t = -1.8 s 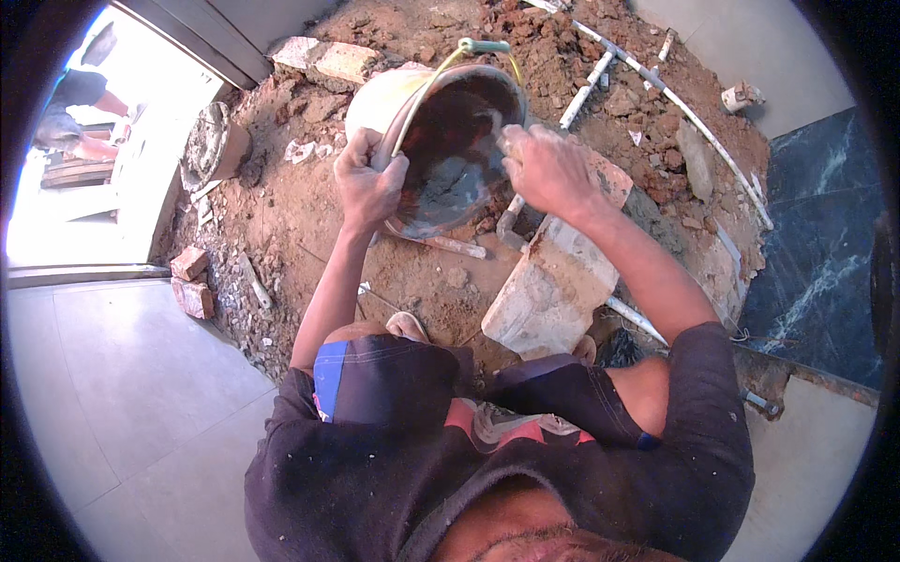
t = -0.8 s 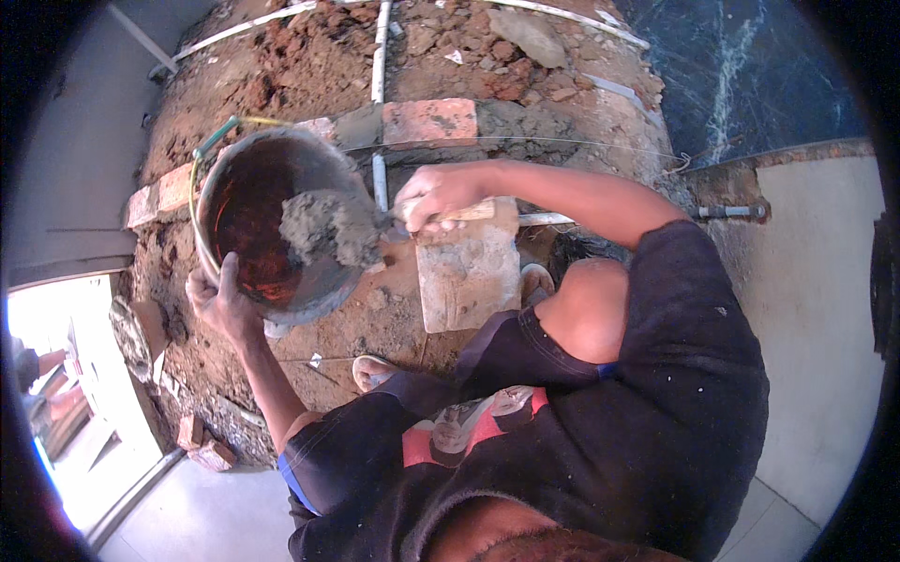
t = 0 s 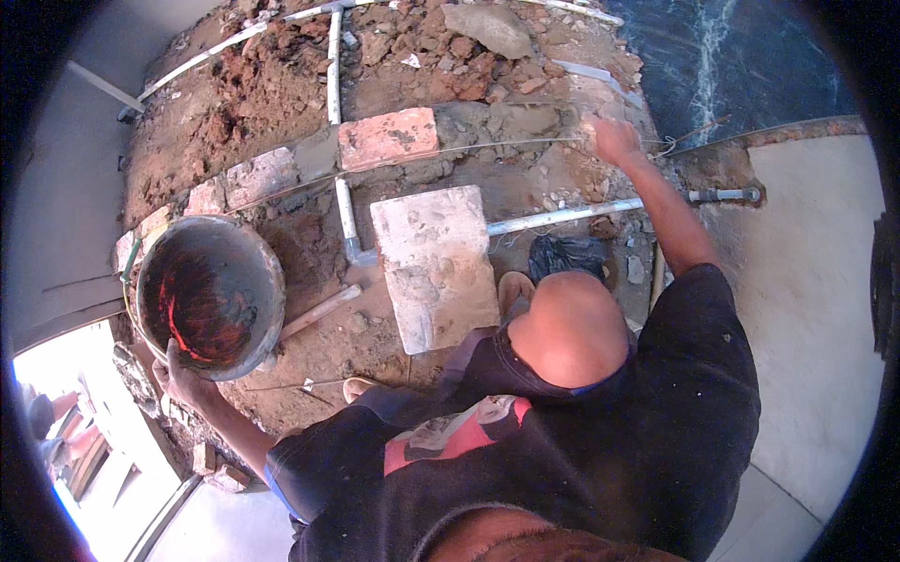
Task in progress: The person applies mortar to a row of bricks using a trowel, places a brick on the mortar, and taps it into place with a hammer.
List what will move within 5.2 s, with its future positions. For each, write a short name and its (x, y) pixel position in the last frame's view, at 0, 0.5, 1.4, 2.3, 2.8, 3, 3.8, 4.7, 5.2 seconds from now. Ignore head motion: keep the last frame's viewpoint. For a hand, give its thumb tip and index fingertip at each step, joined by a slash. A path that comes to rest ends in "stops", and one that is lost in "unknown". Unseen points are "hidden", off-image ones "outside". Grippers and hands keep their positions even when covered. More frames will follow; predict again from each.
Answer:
bucket with yellow handle: (210, 296) (204, 305) (196, 319) (128, 441) hidden hidden hidden hidden hidden
mortar-filled bucket with wire handle: (135, 377) (135, 377) (135, 377) (135, 377) (135, 377) (135, 377) (142, 360) (217, 299) (238, 285)
wooden-handled trowel: (560, 126) (549, 114) (539, 104) (398, 83) (360, 88) (346, 95) (403, 109) (274, 171) (256, 241)
left hand: (171, 341)/(167, 347) (171, 351)/(167, 357) (175, 368)/(178, 365) (86, 456)/(85, 446) (97, 417)/(100, 411) (101, 403)/(105, 398) (125, 381)/(132, 373) (172, 303)/(186, 324) (183, 329)/(192, 325)
right hand: (595, 139)/(590, 116) (573, 141)/(584, 125) (557, 127)/(559, 132) (436, 106)/(453, 110) (401, 111)/(413, 113) (388, 116)/(398, 115) (443, 147)/(453, 145) (347, 199)/(341, 171) (300, 233)/(298, 215)

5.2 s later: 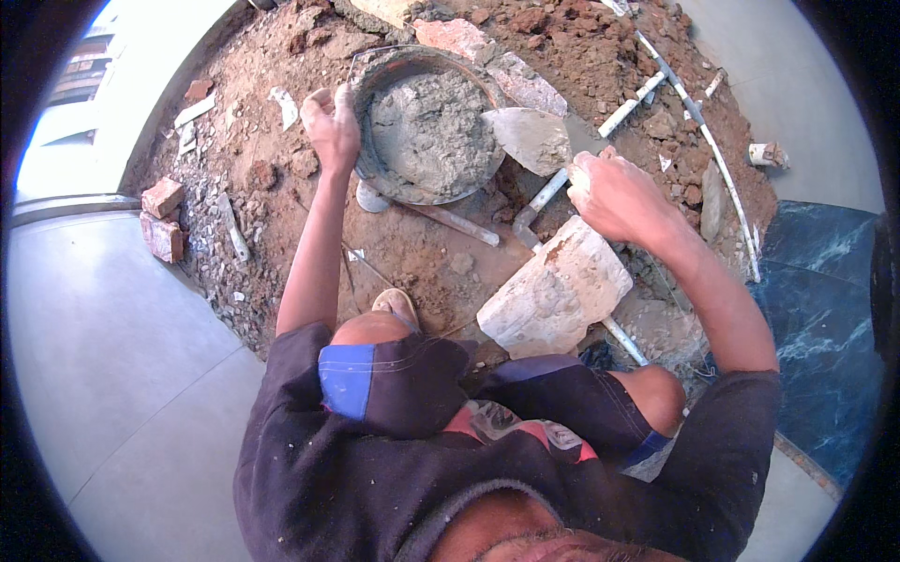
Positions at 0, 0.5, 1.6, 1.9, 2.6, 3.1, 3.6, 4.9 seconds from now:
mortar-filled bucket with wire handle: (427, 126) (440, 132) (397, 120) (407, 121) (395, 120) (496, 154) (486, 148) (400, 118)
wooden-handled trowel: (537, 143) (459, 174) (711, 296) (696, 314) (719, 296) (561, 116) (549, 137) (698, 312)
left hand: (341, 88)/(343, 95) (362, 97)/(374, 93) (326, 100)/(331, 96) (347, 98)/(350, 97) (331, 93)/(347, 92) (445, 96)/(452, 88) (426, 95)/(433, 87) (332, 91)/(351, 91)
right hand: (584, 193)/(590, 180) (473, 205)/(479, 205) (708, 338)/(718, 323) (704, 341)/(715, 329) (709, 336)/(720, 324) (606, 164)/(595, 151) (570, 199)/(572, 191) (691, 350)/(689, 336)

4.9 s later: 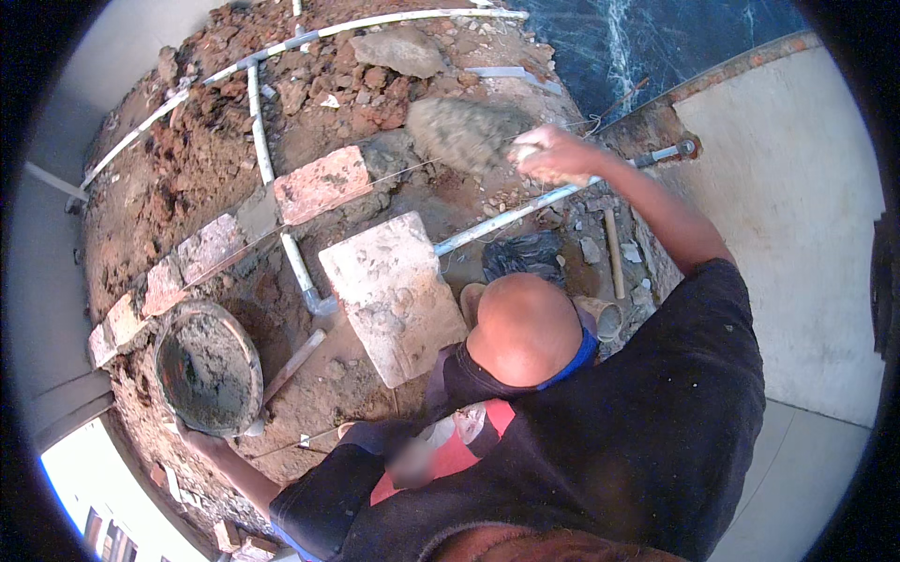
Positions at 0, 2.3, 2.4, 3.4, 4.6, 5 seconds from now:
wooden-handled trowel: (482, 139) (538, 155) (521, 157) (478, 199) (233, 358) (342, 133)
right hand: (523, 170)/(512, 158) (537, 158)/(533, 165) (518, 165)/(513, 172) (510, 234)/(515, 233) (271, 329)/(278, 321) (421, 154)/(407, 124)

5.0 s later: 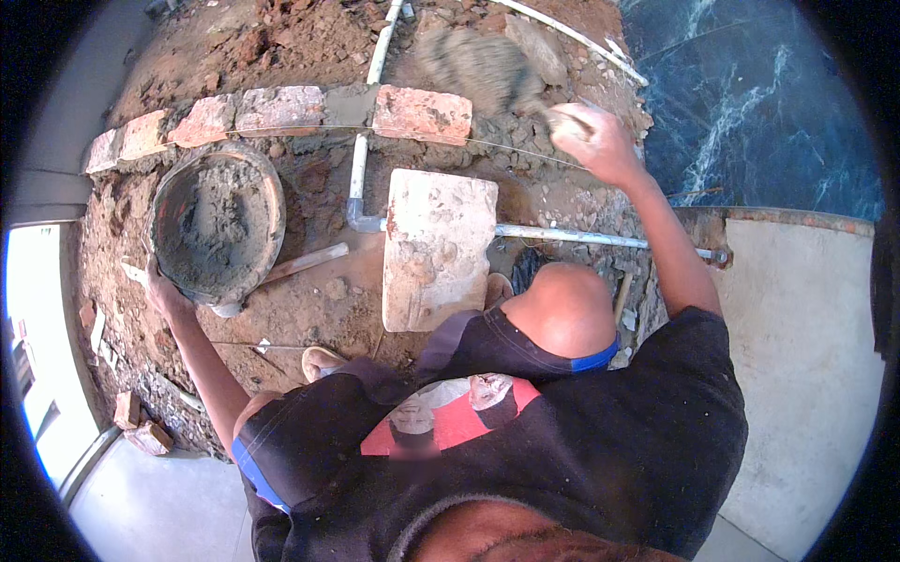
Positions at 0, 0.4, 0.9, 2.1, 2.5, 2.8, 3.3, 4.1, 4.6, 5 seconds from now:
wooden-handled trowel: (499, 81) (552, 107) (519, 132) (594, 123) (395, 93) (259, 185) (239, 211) stops
chipped red brick: (149, 438) (149, 438) (149, 438) (149, 438) (149, 438) (143, 427) (136, 425) (461, 78) (559, 116) (537, 155)
left hand: (152, 252)/(165, 249) (147, 258)/(160, 256) (149, 253)/(162, 251) (153, 282)/(156, 287) (153, 388)/(152, 408) (148, 413)/(159, 441) (143, 432)/(145, 421) (442, 186)/(432, 132) (512, 123)/(503, 124) (505, 149)/(505, 149)
right hand: (555, 139)/(554, 110) (573, 154)/(577, 134) (558, 154)/(560, 140) (624, 137)/(625, 132) (476, 105)/(471, 88) (308, 168)/(304, 148) (280, 210)/(267, 184) (466, 144)/(445, 73) (585, 123)/(547, 113) (562, 149)/(536, 152)

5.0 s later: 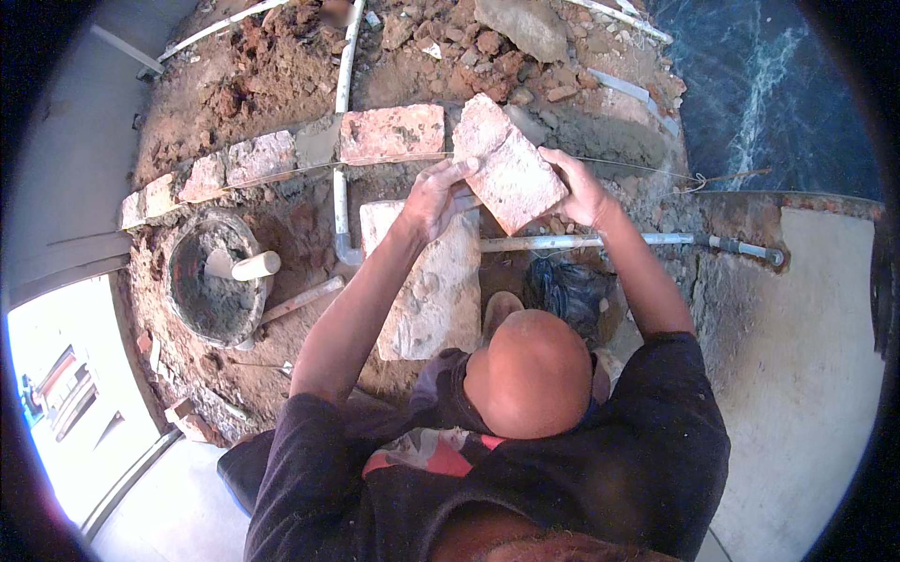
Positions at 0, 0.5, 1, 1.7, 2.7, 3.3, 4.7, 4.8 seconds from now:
chipped red brick: (506, 164) (507, 140) (512, 107) (490, 100) (498, 126) (524, 128) (534, 128) (531, 130)
small wooden-handled hammer: hidden hidden hidden hidden (663, 301) (663, 301) (589, 132) (580, 133)
left hand: (471, 163)/(479, 160) (493, 144)/(489, 144) (482, 98)/(491, 104) (490, 100)/(496, 94) (460, 133)/(449, 117) (475, 136)/(474, 112) (504, 140)/(507, 119) (503, 138)/(505, 117)
right hand: (545, 148)/(520, 155) (513, 180)/(537, 104) (516, 118)/(522, 81) (508, 137)/(530, 72) (530, 148)/(510, 99) (565, 166)/(593, 133) (593, 162)/(604, 157) (585, 160)/(599, 154)

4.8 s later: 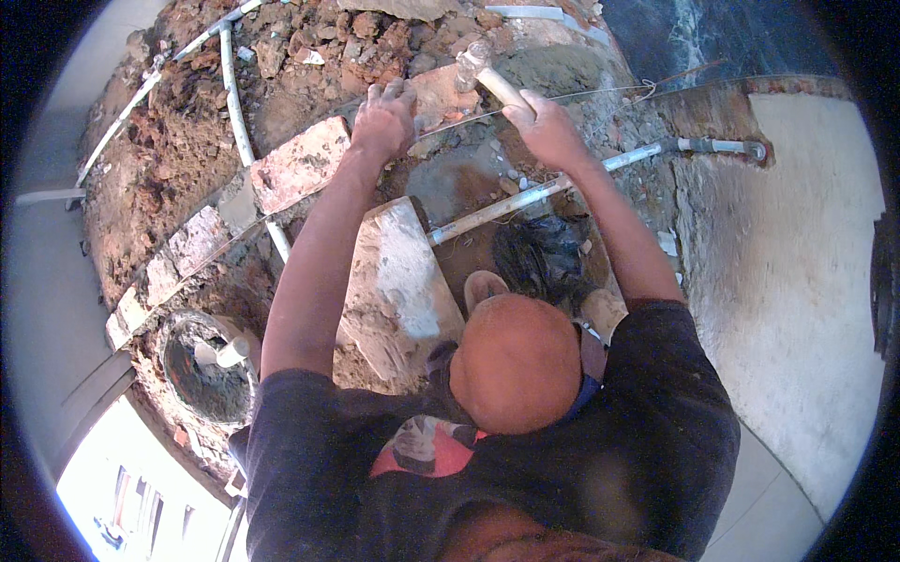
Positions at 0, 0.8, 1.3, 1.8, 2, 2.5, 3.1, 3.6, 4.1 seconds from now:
chipped red brick: (439, 97) (428, 102) stops
small wooden-handled hammer: (492, 80) (463, 92) (446, 84) (463, 85) (466, 84) (445, 89) (433, 100) (620, 192) (624, 251)
left hand: (415, 115)/(409, 92) (405, 126)/(397, 91) (404, 127)/(396, 93) (397, 125)/(399, 91) (402, 126)/(396, 94) (390, 130)/(382, 108) (375, 141)/(371, 130) (266, 148)/(257, 129) (168, 316)/(161, 318)
right hand: (508, 107)/(522, 93) (481, 120)/(500, 102) (465, 114)/(480, 96) (480, 114)/(497, 96) (483, 116)/(502, 97) (463, 119)/(480, 101) (452, 128)/(466, 117) (625, 213)/(635, 204) (620, 233)/(629, 228)

